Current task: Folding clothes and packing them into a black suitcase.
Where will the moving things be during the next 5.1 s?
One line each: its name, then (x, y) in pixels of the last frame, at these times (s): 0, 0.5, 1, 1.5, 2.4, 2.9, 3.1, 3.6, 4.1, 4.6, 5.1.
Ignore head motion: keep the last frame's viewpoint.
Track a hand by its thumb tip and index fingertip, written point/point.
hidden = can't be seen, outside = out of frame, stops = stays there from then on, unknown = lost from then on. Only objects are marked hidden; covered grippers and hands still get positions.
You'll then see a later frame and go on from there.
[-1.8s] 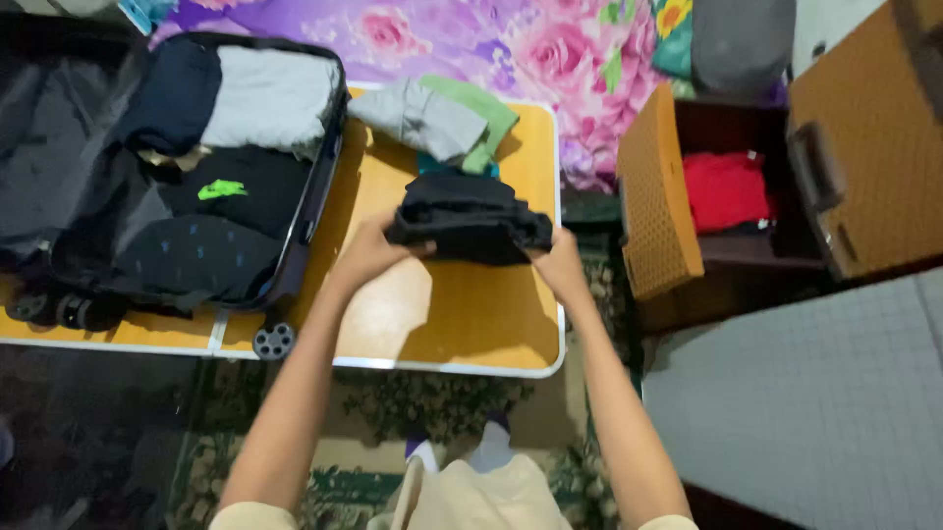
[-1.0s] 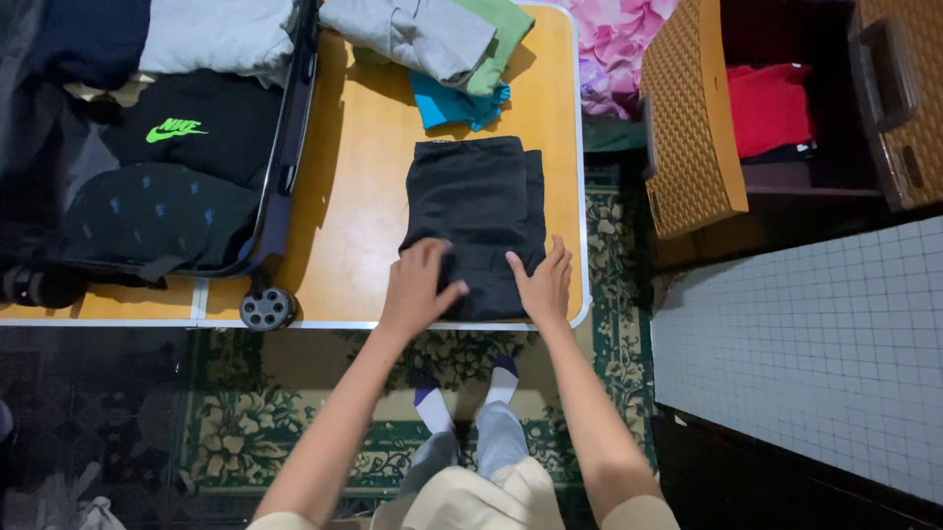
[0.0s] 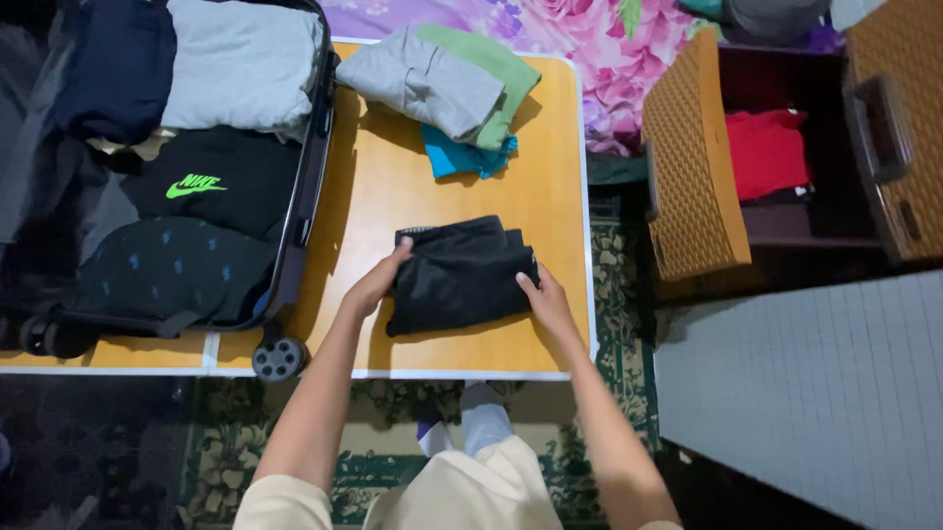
plain black garment: (463, 277) (462, 257) (417, 223) (226, 238) (193, 278) (217, 274) (219, 273) (226, 267) (194, 268) (208, 269) (182, 281)
left hand: (407, 241)/(427, 263) (416, 244)/(393, 253) (355, 193)/(355, 214) (110, 193)/(134, 223) (177, 260)/(169, 229) (203, 260)/(190, 219) (206, 263)/(193, 219) (216, 258)/(204, 221) (177, 247)/(150, 209) (163, 294)/(154, 264) (259, 183)/(252, 177)
right hand: (515, 278)/(515, 264) (504, 230)/(534, 229) (464, 199)/(455, 206) (278, 227)/(278, 221) (173, 288)/(187, 237) (197, 290)/(200, 231) (201, 287)/(200, 229) (212, 279)/(212, 226) (187, 276)/(194, 222) (206, 303)/(222, 258) (322, 196)/(336, 192)

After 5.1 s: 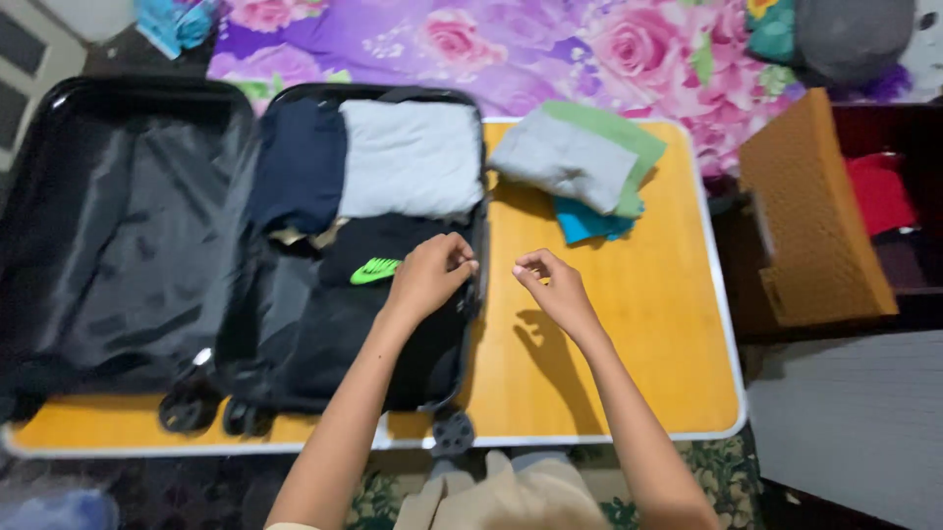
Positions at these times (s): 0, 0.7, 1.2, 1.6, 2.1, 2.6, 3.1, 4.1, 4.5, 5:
light grey garment: (563, 160) (567, 156) (597, 204) (591, 302) (559, 376) (570, 356) (582, 338) (670, 346) (652, 355) (635, 345)
left hand: (474, 266)/(463, 259) (545, 203)/(536, 201) (544, 198)/(537, 182) (547, 272)/(575, 278) (537, 328)/(564, 319) (517, 320)/(499, 287) (517, 300)/(497, 275) (630, 334)/(623, 324) (552, 325)/(527, 301) (516, 346)/(528, 326)
right hand: (514, 271)/(520, 265) (566, 194)/(563, 154) (628, 196)/(620, 172) (637, 278)/(606, 272) (576, 372)/(584, 332) (653, 347)/(648, 324) (684, 318)/(676, 302) (671, 339)/(695, 321) (553, 360)/(540, 348) (567, 388)/(575, 347)

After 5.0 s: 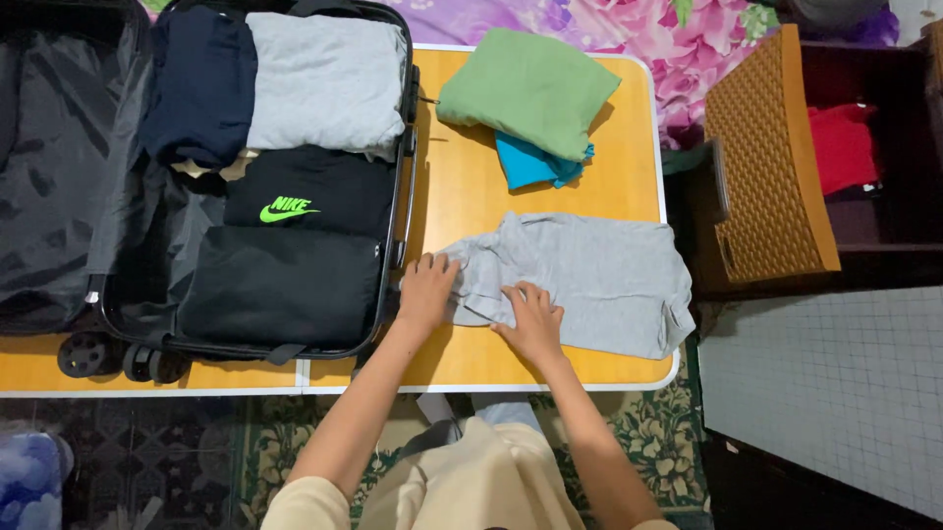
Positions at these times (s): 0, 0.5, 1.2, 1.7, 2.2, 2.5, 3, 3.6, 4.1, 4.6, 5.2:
light grey garment: (563, 283) (547, 270) (546, 262) (553, 271) (575, 270) (549, 273) (539, 269) (505, 271) (499, 270) (541, 259) (502, 253)
left hand: (441, 286)/(454, 265) (414, 221)/(412, 214) (438, 223)/(428, 208) (468, 211)/(438, 174) (622, 277)/(628, 256) (662, 314)/(663, 286) (598, 270)/(595, 262) (530, 275)/(509, 273) (525, 277)/(521, 245) (515, 230)/(524, 238) (467, 239)/(442, 227)
right hand: (493, 329)/(503, 286) (469, 169)/(486, 168) (428, 199)/(423, 177) (437, 273)/(438, 249) (657, 291)/(653, 284) (687, 325)/(681, 357) (618, 287)/(628, 269) (572, 275)/(571, 274) (562, 266)/(573, 263) (532, 271)/(528, 255) (505, 296)/(509, 250)

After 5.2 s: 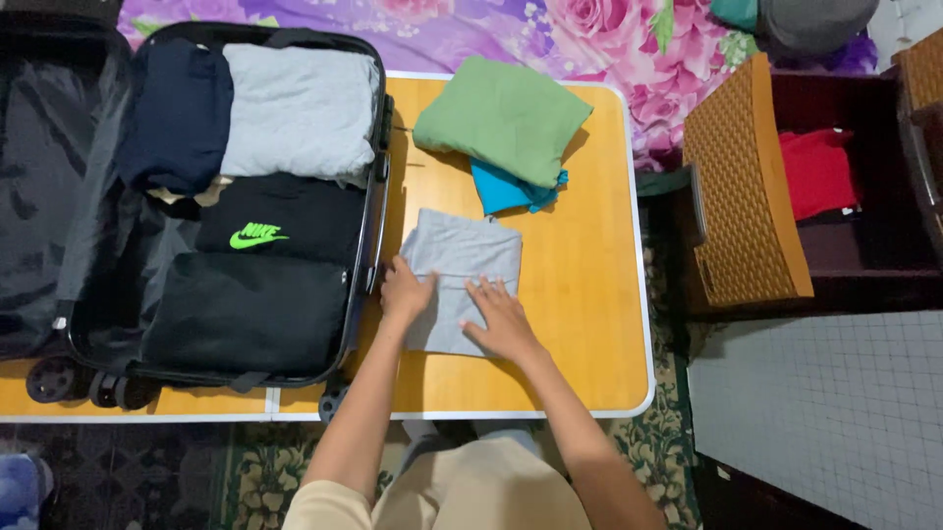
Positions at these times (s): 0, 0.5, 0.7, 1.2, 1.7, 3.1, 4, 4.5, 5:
light grey garment: (461, 283) (461, 256) (495, 247) (502, 275) (492, 288) (338, 236) (208, 215) (240, 211) (248, 216)
left hand: (428, 267)/(404, 255) (448, 244)/(453, 248) (447, 204)/(456, 212) (460, 253)/(452, 249) (472, 270)/(456, 280) (278, 179)/(286, 195) (208, 200)/(200, 174) (230, 182)/(242, 166) (236, 189)/(222, 165)
right hand: (461, 326)/(467, 280) (442, 340)/(477, 262) (485, 270)/(500, 266) (529, 292)/(546, 271) (523, 289)/(551, 287) (382, 171)/(376, 162) (222, 204)/(240, 170) (270, 202)/(285, 176) (279, 201)/(291, 181)

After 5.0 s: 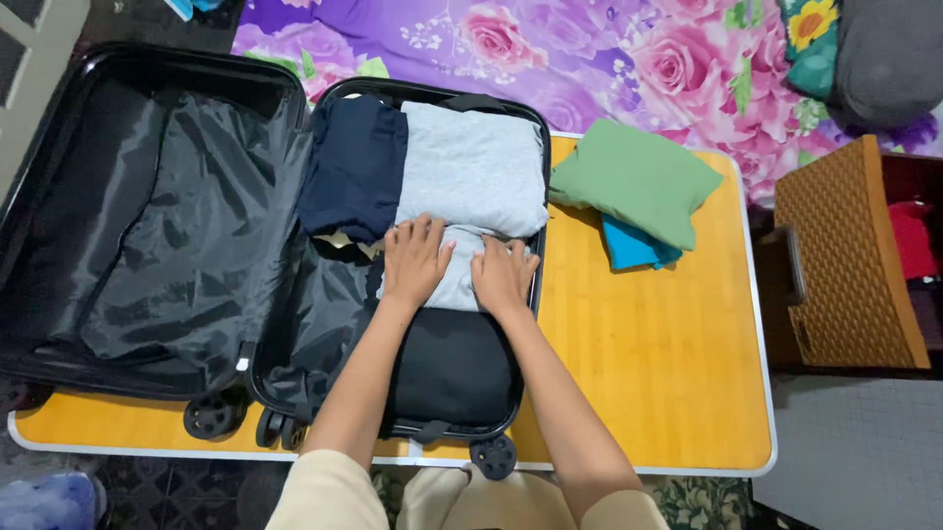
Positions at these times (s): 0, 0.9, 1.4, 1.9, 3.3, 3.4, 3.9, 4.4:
light grey garment: (458, 269) (451, 267) (427, 260) stops
green garment: (637, 180) (637, 180) (637, 180) (627, 176) (660, 276) (652, 272) (656, 261) (651, 281)
left hand: (454, 243)/(443, 220) (441, 268)/(426, 233) (601, 222)/(594, 216) (604, 238)/(608, 241) (682, 220)/(699, 217) (680, 222)/(696, 219) (606, 234)/(616, 232) (639, 329)/(655, 289)
right hand: (476, 254)/(485, 235) (476, 276)/(489, 249) (605, 224)/(610, 213) (651, 214)/(657, 175) (750, 232)/(715, 223) (722, 225)/(710, 209) (728, 256)/(734, 230) (657, 328)/(669, 292)

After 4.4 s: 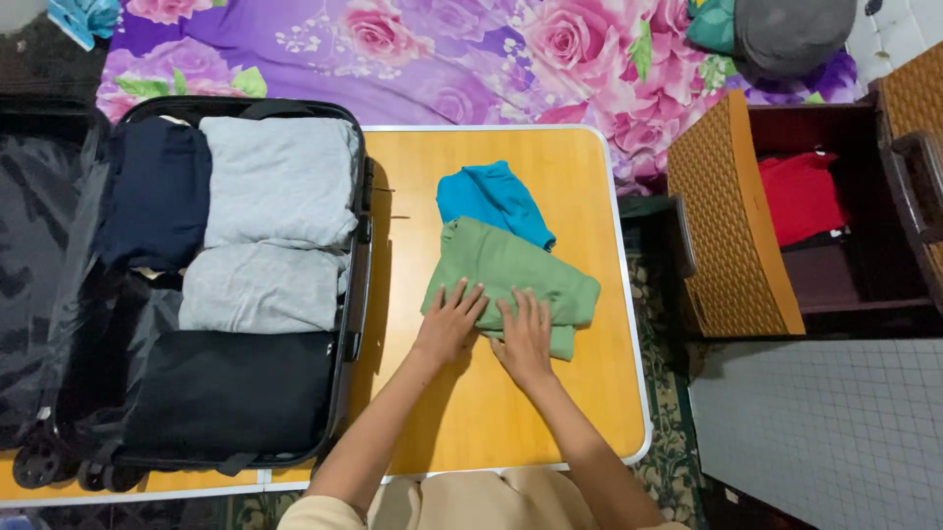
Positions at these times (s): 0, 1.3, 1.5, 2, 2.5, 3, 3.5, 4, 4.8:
green garment: (508, 283) (313, 259) (163, 286) (106, 334) (95, 328) (107, 336) (122, 342) (134, 343) (133, 340)
left hand: (477, 339)/(487, 297) (231, 249)/(281, 236) (81, 300)/(48, 242) (17, 300)/(76, 291) (74, 334)/(34, 304) (117, 351)/(71, 325) (138, 397)/(98, 355) (152, 408)/(101, 342) (143, 398)/(93, 338)
right hand: (496, 337)/(498, 299) (357, 271)/(330, 244) (233, 279)/(217, 272) (123, 317)/(166, 313) (60, 319)/(153, 282) (95, 323)/(151, 284) (80, 345)/(93, 288) (103, 336)/(120, 287) (98, 329)/(103, 277)

